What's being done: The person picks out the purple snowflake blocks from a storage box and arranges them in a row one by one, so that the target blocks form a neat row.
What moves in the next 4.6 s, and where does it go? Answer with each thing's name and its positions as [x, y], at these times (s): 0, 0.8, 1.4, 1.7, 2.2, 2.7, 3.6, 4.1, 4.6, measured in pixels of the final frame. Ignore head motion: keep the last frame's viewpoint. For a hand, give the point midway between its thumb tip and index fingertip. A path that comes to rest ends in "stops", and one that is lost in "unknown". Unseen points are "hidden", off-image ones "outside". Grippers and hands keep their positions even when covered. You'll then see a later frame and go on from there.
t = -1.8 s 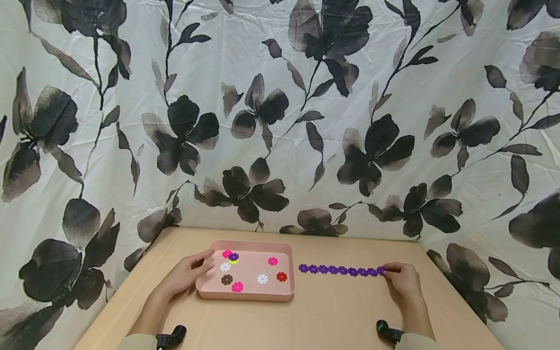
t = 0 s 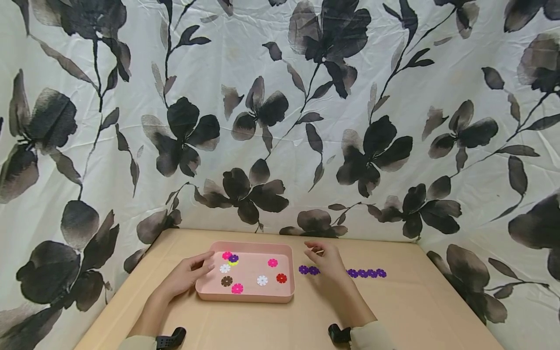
purple snowflake block: [234, 259] [234, 259] [234, 259] [234, 259] [234, 261] [239, 263] [247, 267] [285, 255] [320, 250]
right hand: [303, 249] [254, 255] [236, 260] [232, 263] [232, 269] [234, 271] [245, 269] [284, 256] [321, 250]

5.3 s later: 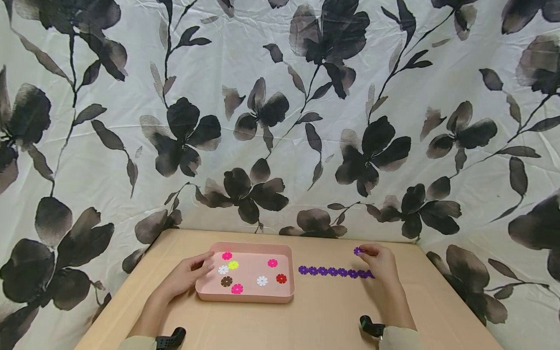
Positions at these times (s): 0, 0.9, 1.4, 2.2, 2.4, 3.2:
purple snowflake block: [358, 251] [394, 278] [392, 284] hidden hidden [393, 284]
right hand: [360, 252] [398, 280] [397, 287] [392, 277] [376, 269] [329, 250]

